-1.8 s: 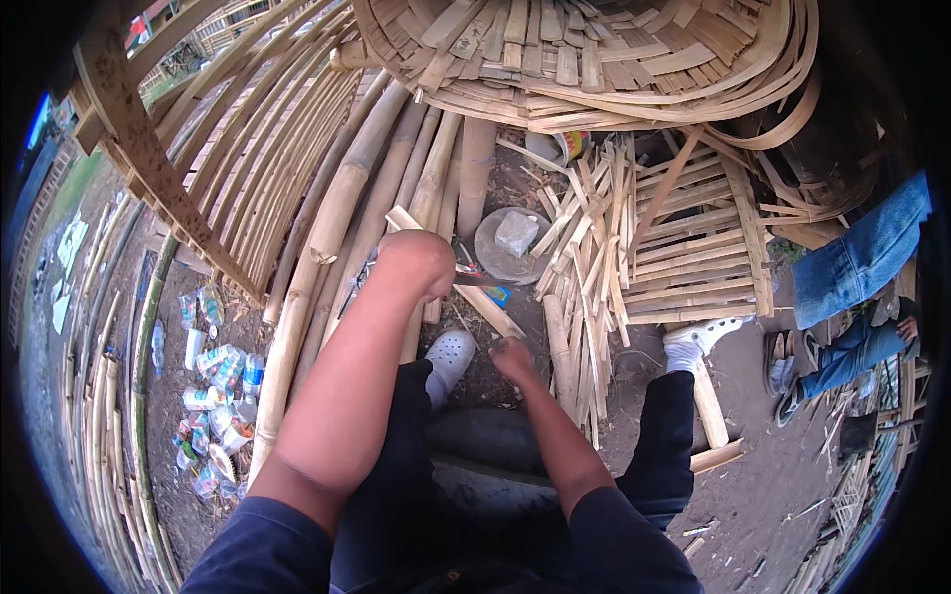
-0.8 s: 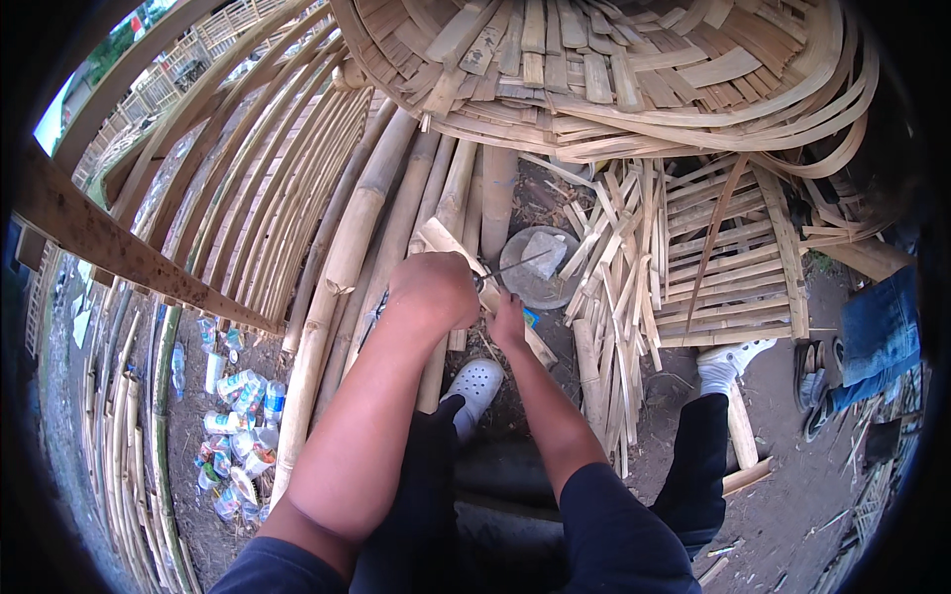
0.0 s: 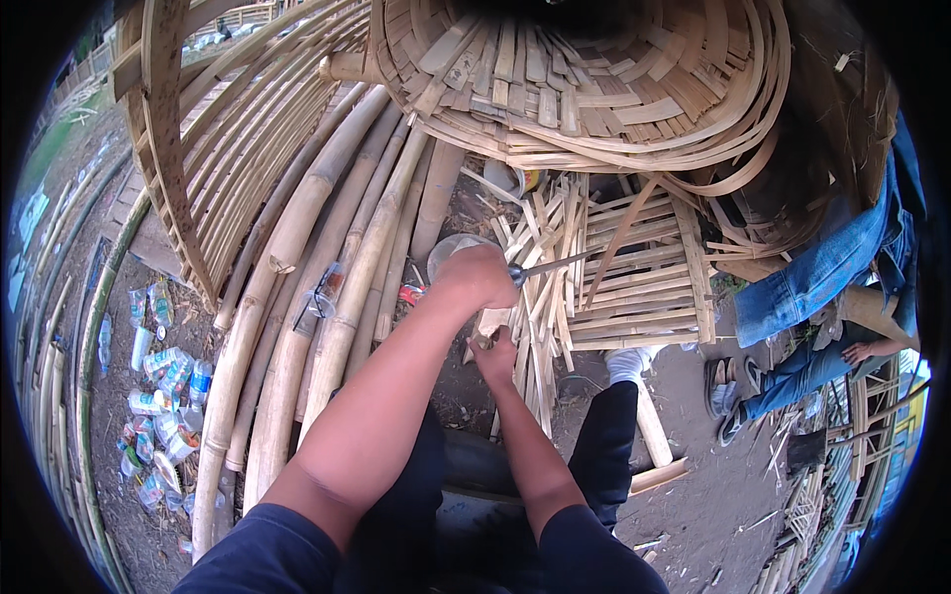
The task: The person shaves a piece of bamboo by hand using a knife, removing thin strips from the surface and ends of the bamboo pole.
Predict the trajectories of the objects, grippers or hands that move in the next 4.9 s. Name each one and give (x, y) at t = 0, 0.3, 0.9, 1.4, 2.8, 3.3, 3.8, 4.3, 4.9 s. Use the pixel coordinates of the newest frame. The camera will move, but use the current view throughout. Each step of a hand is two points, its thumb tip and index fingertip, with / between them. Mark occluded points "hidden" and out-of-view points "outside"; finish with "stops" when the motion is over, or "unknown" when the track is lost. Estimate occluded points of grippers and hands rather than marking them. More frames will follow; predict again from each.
long-bladed knife: (535, 269) (544, 267) (535, 295) (530, 297) (524, 260) (544, 300) (555, 309) stops
split bamboo piece: (492, 324) (512, 349) (519, 348) (521, 343) (544, 320) (535, 316) (540, 317) (538, 318) (528, 317)
left hand: (510, 301)/(484, 277) (513, 304)/(494, 281) (528, 334)/(493, 319) (526, 332)/(495, 318) (504, 296)/(479, 303) (513, 344)/(491, 351) (522, 358)/(497, 367) (518, 363)/(495, 371) (521, 366)/(498, 376)
right hand: (467, 341)/(491, 332) (475, 358)/(491, 354) (478, 358)/(495, 355) (474, 354)/(491, 353) (533, 321)/(539, 335) (530, 316)/(538, 329) stops

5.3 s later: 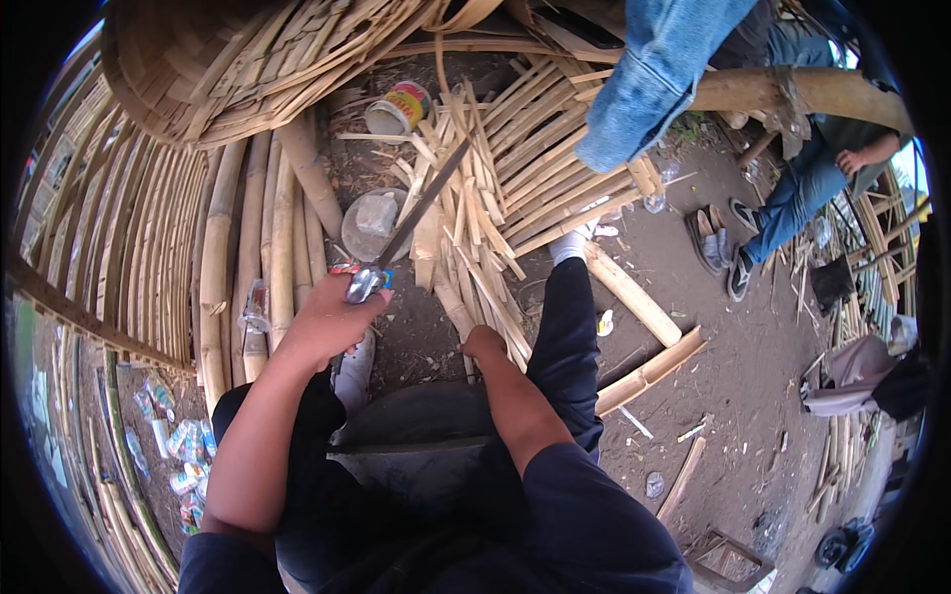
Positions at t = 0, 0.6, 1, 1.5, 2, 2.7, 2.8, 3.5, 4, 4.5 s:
long-bladed knife: (407, 226) (415, 216) (397, 205) (374, 211) (400, 220) (402, 221) (406, 223) (402, 229) (407, 227) (393, 242)
thick bamboo tube: (458, 315) (476, 320) (473, 315) (520, 303) (499, 299) (488, 324) (490, 325) (493, 285) (502, 249) (484, 194)
left hand: (394, 294)/(379, 310) (379, 282)/(358, 296) (354, 270)/(334, 277) (358, 270)/(348, 281) (390, 277)/(376, 293) (394, 273)/(378, 286) (399, 276)/(382, 288) (393, 283)/(374, 299) (383, 293)/(364, 303) (373, 308)/(358, 310)
right hand: (466, 347)/(482, 338) (546, 255)/(555, 252) (466, 334)/(469, 335) (516, 334)/(526, 326) (499, 367)/(513, 356) (485, 384)/(501, 384) (483, 385)/(497, 386) (469, 345)/(476, 344) (490, 338)/(502, 323) (460, 282)/(470, 267)

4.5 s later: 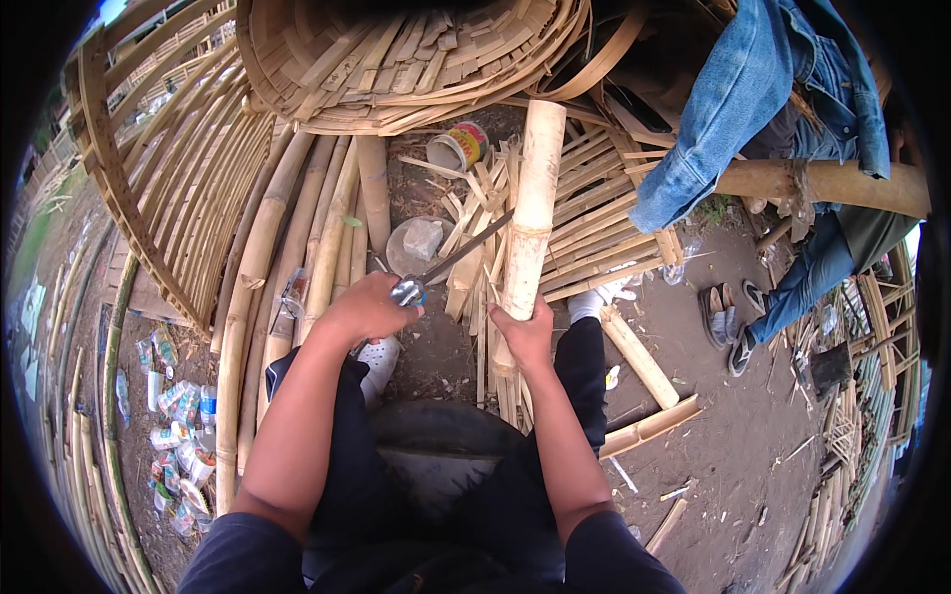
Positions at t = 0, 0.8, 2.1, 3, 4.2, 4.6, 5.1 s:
long-bladed knife: (449, 261) (443, 270) (450, 278) (442, 292) (425, 263) (415, 257) (419, 269)
split bamboo piece: (464, 278) (464, 278) (464, 278) (464, 278) (464, 278) (464, 278) (446, 286)
thick bamboo tube: (529, 238) (459, 240) (529, 240) (500, 239) (531, 264) (517, 283) (515, 278)
left hand: (420, 314)/(405, 314) (407, 326)/(387, 329) (427, 328)/(405, 325) (429, 333)/(400, 336) (365, 303)/(362, 298) (365, 301)/(362, 298) (368, 308)/(367, 306)
right hand: (493, 309)/(503, 299) (464, 312)/(473, 283) (472, 315)/(481, 277) (461, 313)/(469, 297) (549, 346)/(561, 330) (528, 345)/(542, 335) (533, 344)/(542, 336)

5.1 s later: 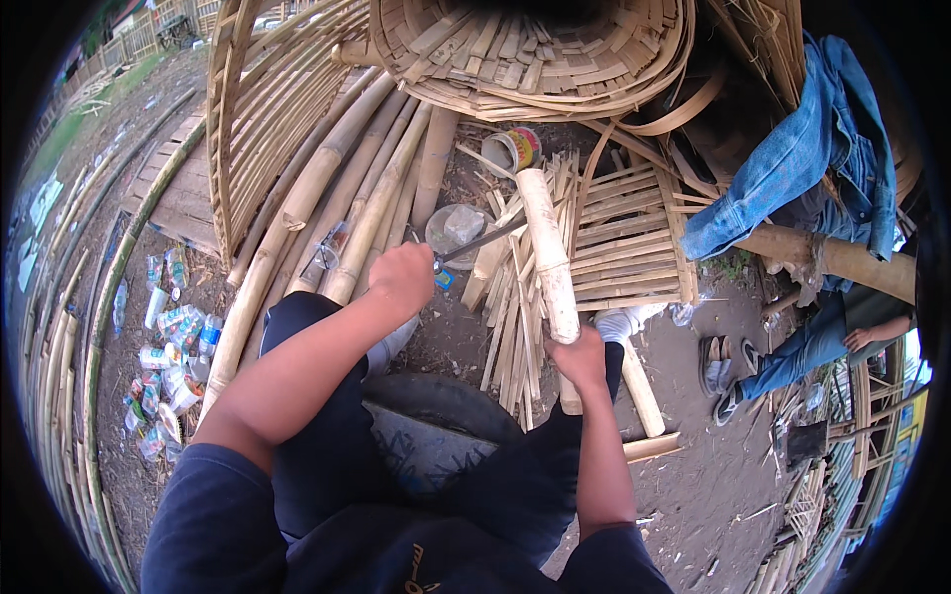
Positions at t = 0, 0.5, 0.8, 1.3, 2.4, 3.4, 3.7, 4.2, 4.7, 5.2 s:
long-bladed knife: (473, 245) (463, 255) (466, 261) (471, 257) (435, 275) (419, 290) (428, 299) (460, 293) (488, 289) (467, 276)
split bamboo piece: (484, 269) (474, 268) (478, 274) (482, 268) (468, 263) (437, 271) (452, 279) (498, 256) (516, 274) (494, 254)
thick bamboo tube: (553, 275) (541, 287) (545, 279) (556, 273) (519, 298) (493, 312) (495, 307) (526, 311) (535, 327) (517, 308)
left hand: (416, 270)/(414, 268) (418, 273)/(417, 270) (416, 280)/(414, 278) (411, 286)/(409, 285) (404, 294)/(400, 293) (387, 304)/(384, 302) (398, 312)/(396, 304) (441, 311)/(436, 299) (443, 303)/(428, 283) (430, 297)/(416, 286)
right hand: (557, 338)/(565, 333) (542, 345)/(555, 339) (538, 344)/(546, 336) (544, 339)/(555, 339) (508, 353)/(518, 353) (491, 359)/(503, 357) (492, 355)/(501, 354) (515, 360)/(520, 356) (524, 362)/(530, 364) (506, 350)/(517, 351)

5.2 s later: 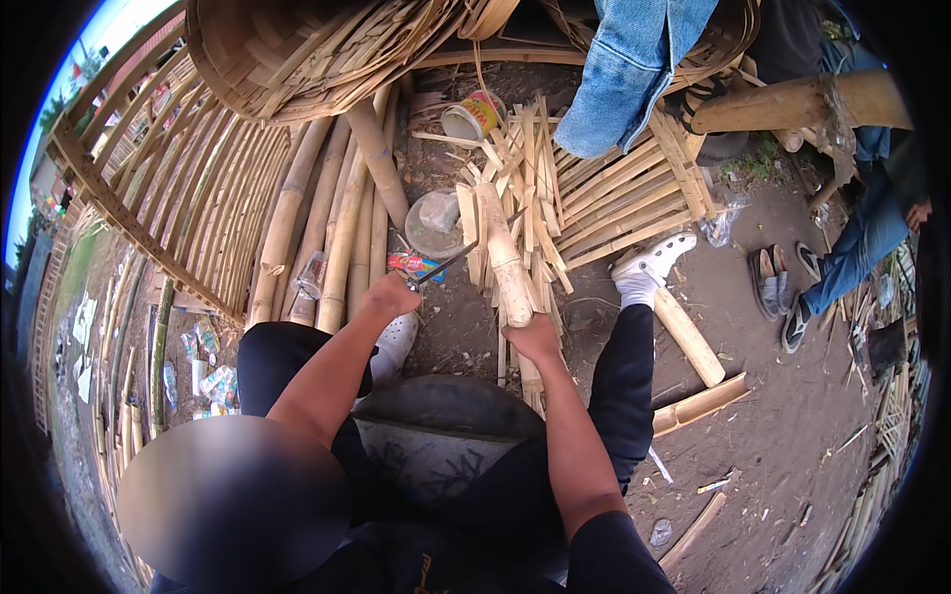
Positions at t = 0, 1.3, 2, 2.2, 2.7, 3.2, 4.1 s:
long-bladed knife: (449, 263) (412, 296) (417, 312) (429, 313) (430, 310) (431, 313) (440, 313)
split bamboo piece: (470, 232) (440, 258) (436, 267) (454, 263) (456, 262) (440, 261) (446, 250)
thick bamboo tube: (511, 282) (502, 289) (486, 295) (498, 295) (512, 281) (498, 301) (501, 293)
left hand: (413, 296)/(401, 289) (383, 325)/(375, 320) (393, 340)/(382, 333) (405, 344)/(393, 337) (406, 344)/(397, 339) (405, 344)/(396, 342) (421, 343)/(411, 340)

